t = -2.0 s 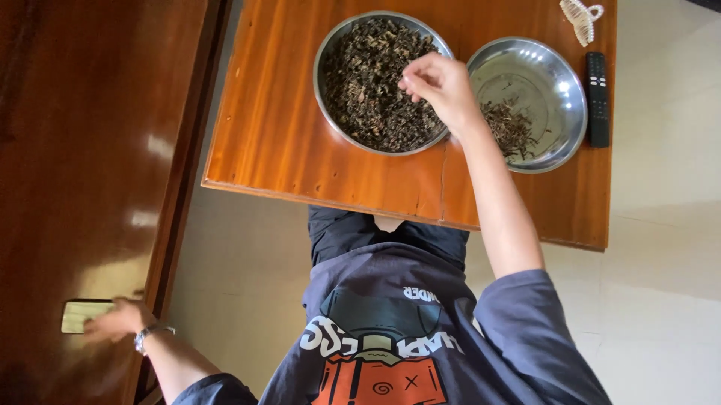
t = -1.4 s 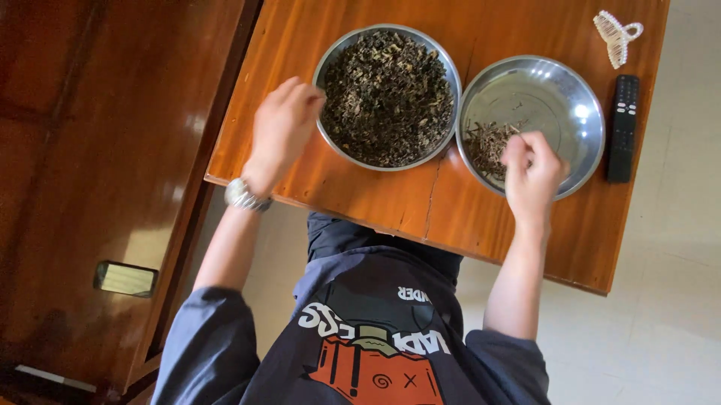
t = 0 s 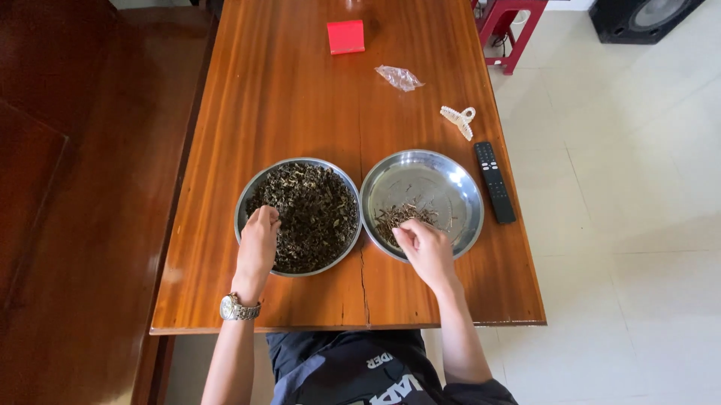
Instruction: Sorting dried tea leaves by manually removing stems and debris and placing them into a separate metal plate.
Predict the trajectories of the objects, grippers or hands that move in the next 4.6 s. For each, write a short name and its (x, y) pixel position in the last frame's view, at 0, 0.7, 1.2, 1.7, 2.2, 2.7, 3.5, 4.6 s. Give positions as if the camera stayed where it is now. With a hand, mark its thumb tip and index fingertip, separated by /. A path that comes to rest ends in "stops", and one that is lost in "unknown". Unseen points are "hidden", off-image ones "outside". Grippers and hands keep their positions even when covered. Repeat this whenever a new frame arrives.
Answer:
left hand: (278, 222)/(275, 218) (292, 223)/(287, 227) (316, 232)/(311, 230) (360, 257)/(358, 243) (313, 257)/(302, 237) (297, 225)/(291, 225) (287, 237)/(297, 230) (292, 232)/(288, 232)
right hand: (395, 230)/(398, 237) (377, 236)/(382, 240) (369, 240)/(371, 241) (357, 247)/(358, 250) (410, 223)/(407, 215) (408, 231)/(406, 227) (401, 232)/(398, 229) (382, 251)/(381, 246)

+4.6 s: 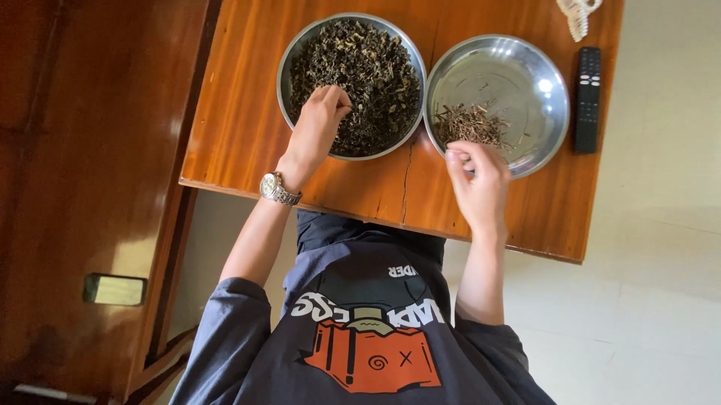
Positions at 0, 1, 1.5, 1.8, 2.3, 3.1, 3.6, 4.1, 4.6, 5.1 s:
left hand: (349, 108)/(345, 107) (350, 127)/(351, 124) (370, 132)/(372, 128) (389, 141)/(398, 142) (422, 128)/(431, 126) (354, 89)/(346, 88) (342, 120)/(345, 110) (347, 121)/(344, 114) (341, 116)/(344, 112) (353, 114)/(352, 116)
right hand: (451, 151)/(451, 146) (349, 118)/(353, 118) (362, 123)/(369, 121) (391, 130)/(395, 134) (423, 125)/(428, 123) (427, 102)/(427, 102) (497, 118)/(498, 120) (489, 118)/(490, 123) (463, 115)/(463, 118) (376, 114)/(376, 110)

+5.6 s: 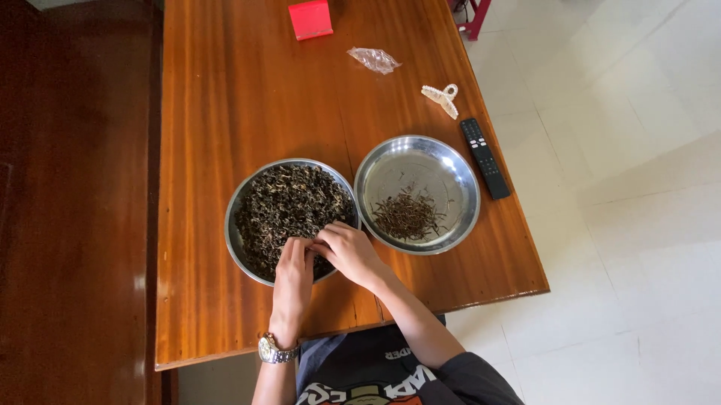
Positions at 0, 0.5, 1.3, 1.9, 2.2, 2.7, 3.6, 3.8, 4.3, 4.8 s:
left hand: (315, 253)/(314, 251) (314, 251)/(311, 251) (320, 252)/(313, 256) (320, 257)/(314, 263) (324, 258)/(316, 263) (335, 272)/(335, 268) (304, 237)/(297, 235) (303, 232)/(302, 233) (306, 238)/(300, 234) (305, 239)/(298, 242)
right hand: (313, 247)/(318, 246) (316, 244)/(319, 246) (388, 213)/(387, 211) (320, 254)/(323, 258) (322, 257)/(326, 258) (329, 265)/(335, 266) (420, 210)/(427, 209) (422, 208)/(421, 205) (413, 208)/(417, 212) (417, 223)/(420, 227)

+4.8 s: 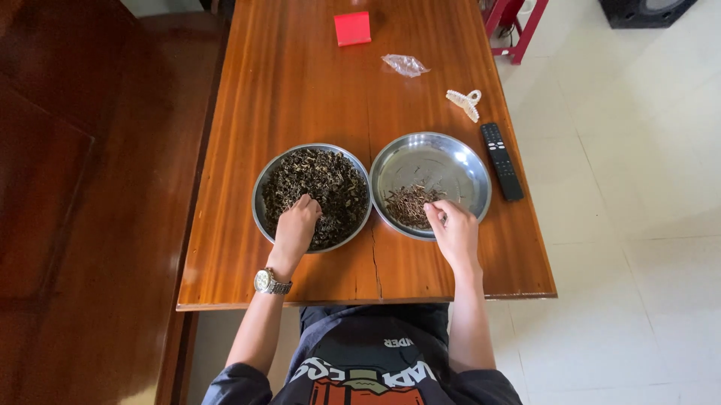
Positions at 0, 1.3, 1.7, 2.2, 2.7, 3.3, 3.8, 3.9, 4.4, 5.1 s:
left hand: (322, 215)/(315, 216) (226, 279)/(225, 268) (221, 277)/(225, 269) (211, 279)/(215, 274) (215, 278)/(218, 275) (240, 263)/(243, 257) (328, 226)/(319, 208) (328, 222)/(325, 202) (334, 223)/(331, 211) (347, 218)/(345, 217)
right hand: (425, 207)/(428, 212) (500, 249)/(499, 251) (500, 239)/(504, 240) (528, 223)/(550, 238) (529, 225)/(548, 240) (533, 233)/(557, 241) (480, 211)/(484, 202) (460, 211)/(462, 202) (340, 236)/(342, 221) (354, 239)/(355, 232)

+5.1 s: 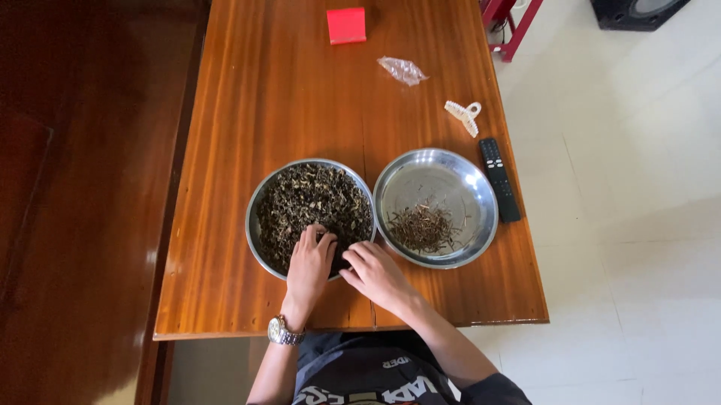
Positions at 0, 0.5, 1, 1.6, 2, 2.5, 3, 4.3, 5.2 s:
right hand: (342, 269)/(344, 260) (334, 253)/(334, 245) (332, 243)/(333, 237) (327, 238)/(331, 237) (331, 235)/(334, 240) (348, 227)/(349, 232) (432, 220)/(431, 218) (423, 261)/(427, 262) (502, 288)/(499, 292)

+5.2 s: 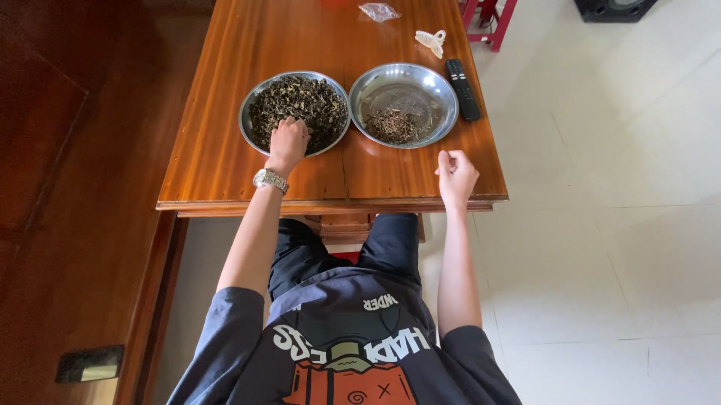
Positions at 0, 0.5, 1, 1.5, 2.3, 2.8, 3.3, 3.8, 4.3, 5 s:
left hand: (308, 140)/(303, 137) (317, 135)/(310, 132) (319, 140)/(304, 128) (312, 144)/(303, 132) (301, 139)/(300, 135) (309, 133)/(304, 130) (306, 126)/(301, 126) (298, 98)/(295, 94) (315, 109)/(316, 102) (317, 110)/(319, 111)
right hand: (441, 151)/(440, 157) (446, 152)/(446, 158) (445, 151)/(446, 155) (442, 151)/(444, 157) (436, 152)/(437, 158) (437, 148)/(438, 153) (438, 151)/(439, 154) (432, 134)/(428, 139) (395, 116)/(396, 119) (392, 106)/(391, 108)

